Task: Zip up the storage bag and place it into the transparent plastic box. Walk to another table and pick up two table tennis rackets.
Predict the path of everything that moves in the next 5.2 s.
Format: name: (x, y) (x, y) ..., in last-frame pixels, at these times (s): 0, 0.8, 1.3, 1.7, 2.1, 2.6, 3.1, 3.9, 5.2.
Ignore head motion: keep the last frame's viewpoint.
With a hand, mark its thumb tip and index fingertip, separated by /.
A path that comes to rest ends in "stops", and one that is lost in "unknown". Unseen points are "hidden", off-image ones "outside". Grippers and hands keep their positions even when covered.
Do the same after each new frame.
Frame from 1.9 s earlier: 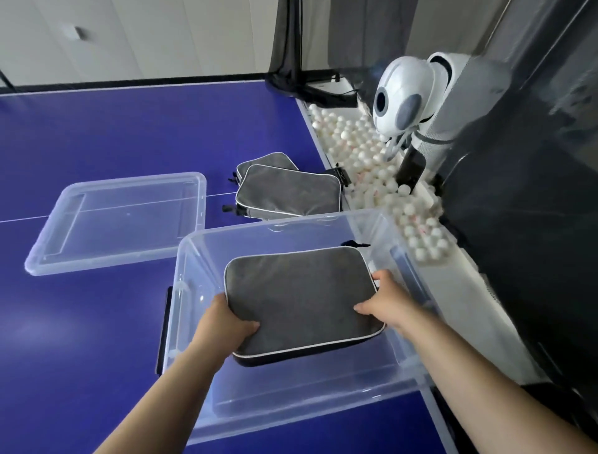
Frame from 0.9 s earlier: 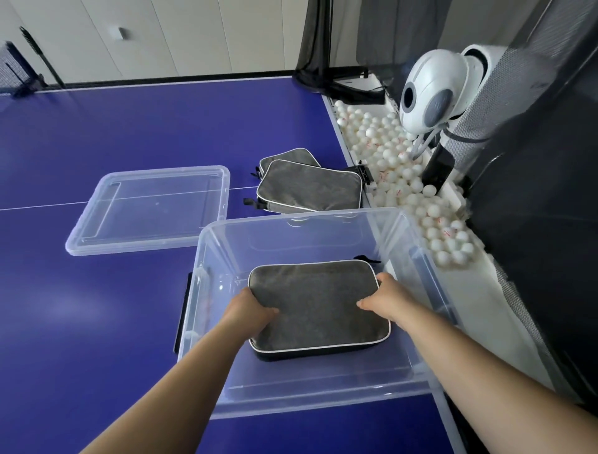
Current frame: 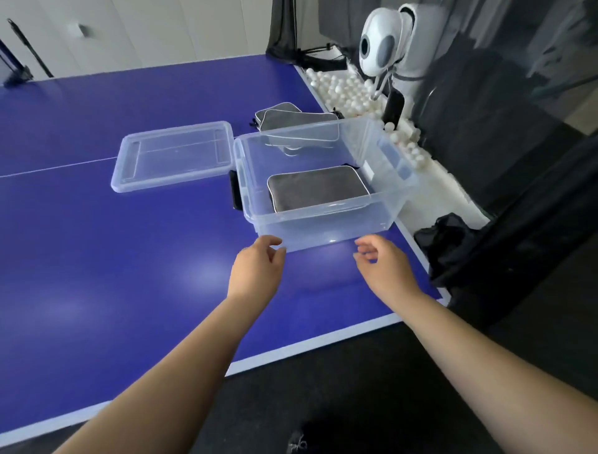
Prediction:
left hand: (278, 245)/(277, 239) outside outside outside outside outside outside outside outside
right hand: (358, 252)/(356, 242) outside outside outside outside outside outside outside outside

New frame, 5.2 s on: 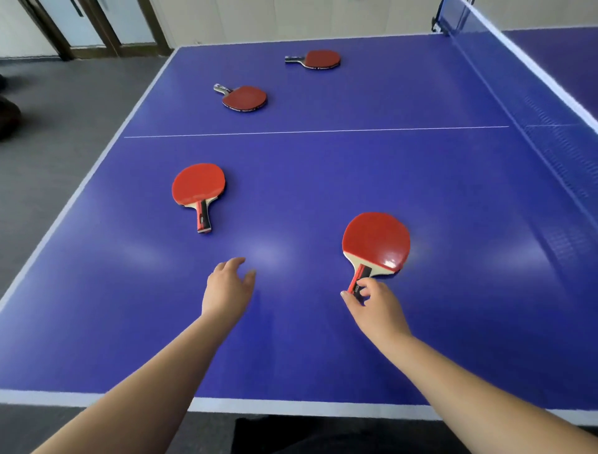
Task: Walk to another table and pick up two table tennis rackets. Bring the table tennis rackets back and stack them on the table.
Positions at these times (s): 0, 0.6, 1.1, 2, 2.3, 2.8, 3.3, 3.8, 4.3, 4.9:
red table tennis racket: (375, 248) (374, 248) (376, 248) (348, 239) (336, 246) (331, 251) (329, 251) (375, 298) outside outside
bright red table tennis racket: (199, 189) (198, 188) (208, 190) (312, 246) (305, 247) (330, 255) (328, 255) (372, 303) hidden hidden
left hand: (250, 268)/(241, 256) (213, 220)/(196, 218) (223, 212)/(214, 219) (324, 274)/(332, 294) (308, 274)/(333, 295) (317, 269)/(335, 290) (341, 283)/(338, 289) (361, 352)/(356, 346) outside outside
right hand: (344, 290)/(354, 289) (348, 279)/(363, 285) (352, 277)/(363, 286) (331, 274)/(346, 282) (319, 280)/(334, 286) (350, 272)/(356, 290) (400, 331)/(398, 344) outside outside outside

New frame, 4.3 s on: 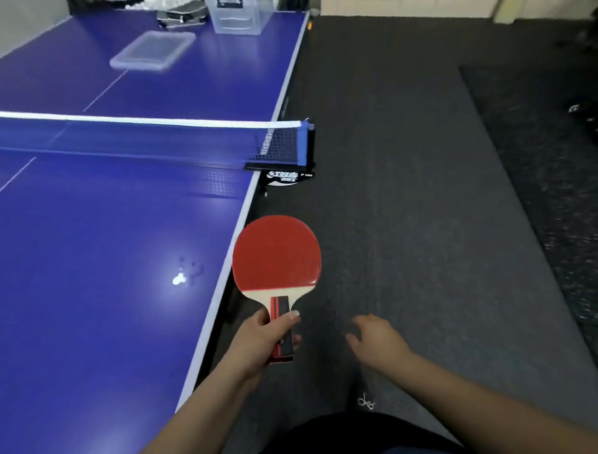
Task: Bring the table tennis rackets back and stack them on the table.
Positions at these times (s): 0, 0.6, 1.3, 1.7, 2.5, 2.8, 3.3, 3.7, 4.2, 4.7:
red table tennis racket: (278, 265) (376, 199) (376, 114) (351, 90) (276, 76) (260, 76) (230, 102) (194, 108) (162, 120) (167, 130)
left hand: (299, 314)/(291, 314) (398, 228)/(389, 231) (394, 124)/(389, 132) (376, 91)/(372, 98) (302, 64)/(302, 72) (287, 59)/(289, 66) (257, 79)/(258, 88) (219, 84)/(221, 94) (185, 93)/(187, 102) (188, 108)/(192, 116)
right hand: (346, 333)/(352, 321) (411, 275)/(413, 263) (412, 179)/(417, 176) (393, 134)/(394, 133) (326, 86)/(325, 86) (297, 66)/(292, 64) (245, 76)/(236, 78) (206, 79)/(198, 83) (173, 88)/(166, 92) (177, 103)/(169, 105)

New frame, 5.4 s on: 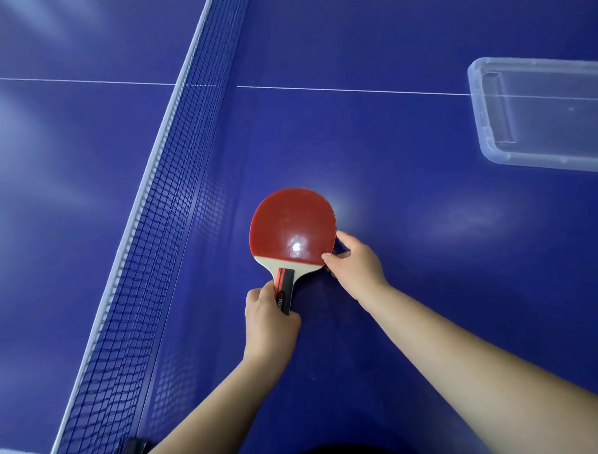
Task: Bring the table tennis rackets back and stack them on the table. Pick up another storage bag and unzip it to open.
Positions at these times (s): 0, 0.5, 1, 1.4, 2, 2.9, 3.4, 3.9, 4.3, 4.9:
left hand: (284, 313)/(283, 309) (295, 309)/(274, 290) (340, 347)/(327, 308) (468, 451)/(444, 413) outside outside outside outside outside outside
right hand: (325, 251)/(328, 228) (337, 265)/(352, 241) (431, 378)/(438, 356) outside outside outside outside outside outside outside

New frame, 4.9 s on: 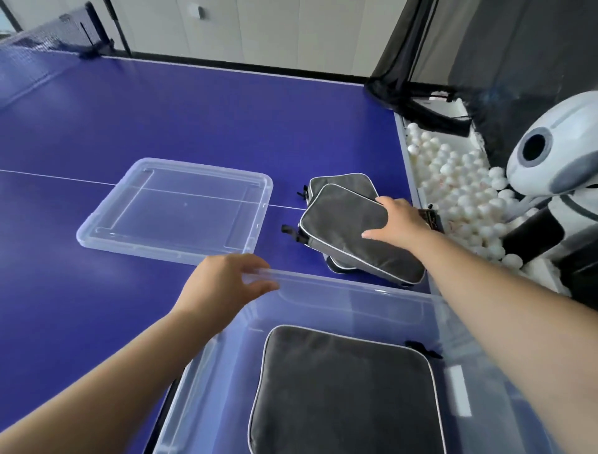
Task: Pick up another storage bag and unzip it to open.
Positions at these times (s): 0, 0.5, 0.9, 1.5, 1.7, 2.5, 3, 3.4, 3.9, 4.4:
gray storage bag with white piping: (360, 233) (360, 239) (367, 231) (358, 201) (313, 181) outside outside outside outside outside
left hand: (277, 283)/(267, 275) (279, 283)/(269, 275) (278, 283)/(269, 275) (258, 274)/(250, 247) (173, 258)/(174, 229) outside outside outside outside outside
right hand: (358, 237)/(376, 203) (358, 248)/(378, 197) (378, 214)/(397, 191) (394, 186)/(413, 164) (350, 173)/(380, 146) outside outside outside outside outside

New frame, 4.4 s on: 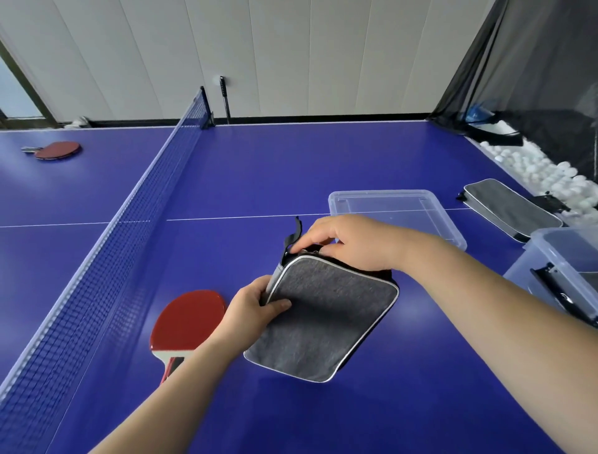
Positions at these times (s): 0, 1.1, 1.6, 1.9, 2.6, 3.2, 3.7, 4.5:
gray storage bag with white piping: (322, 315) (326, 318) (304, 311) (306, 294) (277, 249) (294, 248) (342, 317) (389, 352)
left hand: (289, 301)/(291, 286) (294, 301)/(296, 287) (269, 275)/(254, 241) (260, 266)/(246, 244) (233, 264)/(209, 255) (249, 264)/(226, 255) (293, 296)/(287, 276) (349, 351)/(358, 333)
right hand: (317, 248)/(287, 250) (334, 240)/(330, 245) (373, 238)/(369, 239) (372, 252)/(370, 252) (358, 293)/(359, 296) (334, 329)/(335, 330) (384, 296)/(383, 294) (422, 336)/(416, 326)

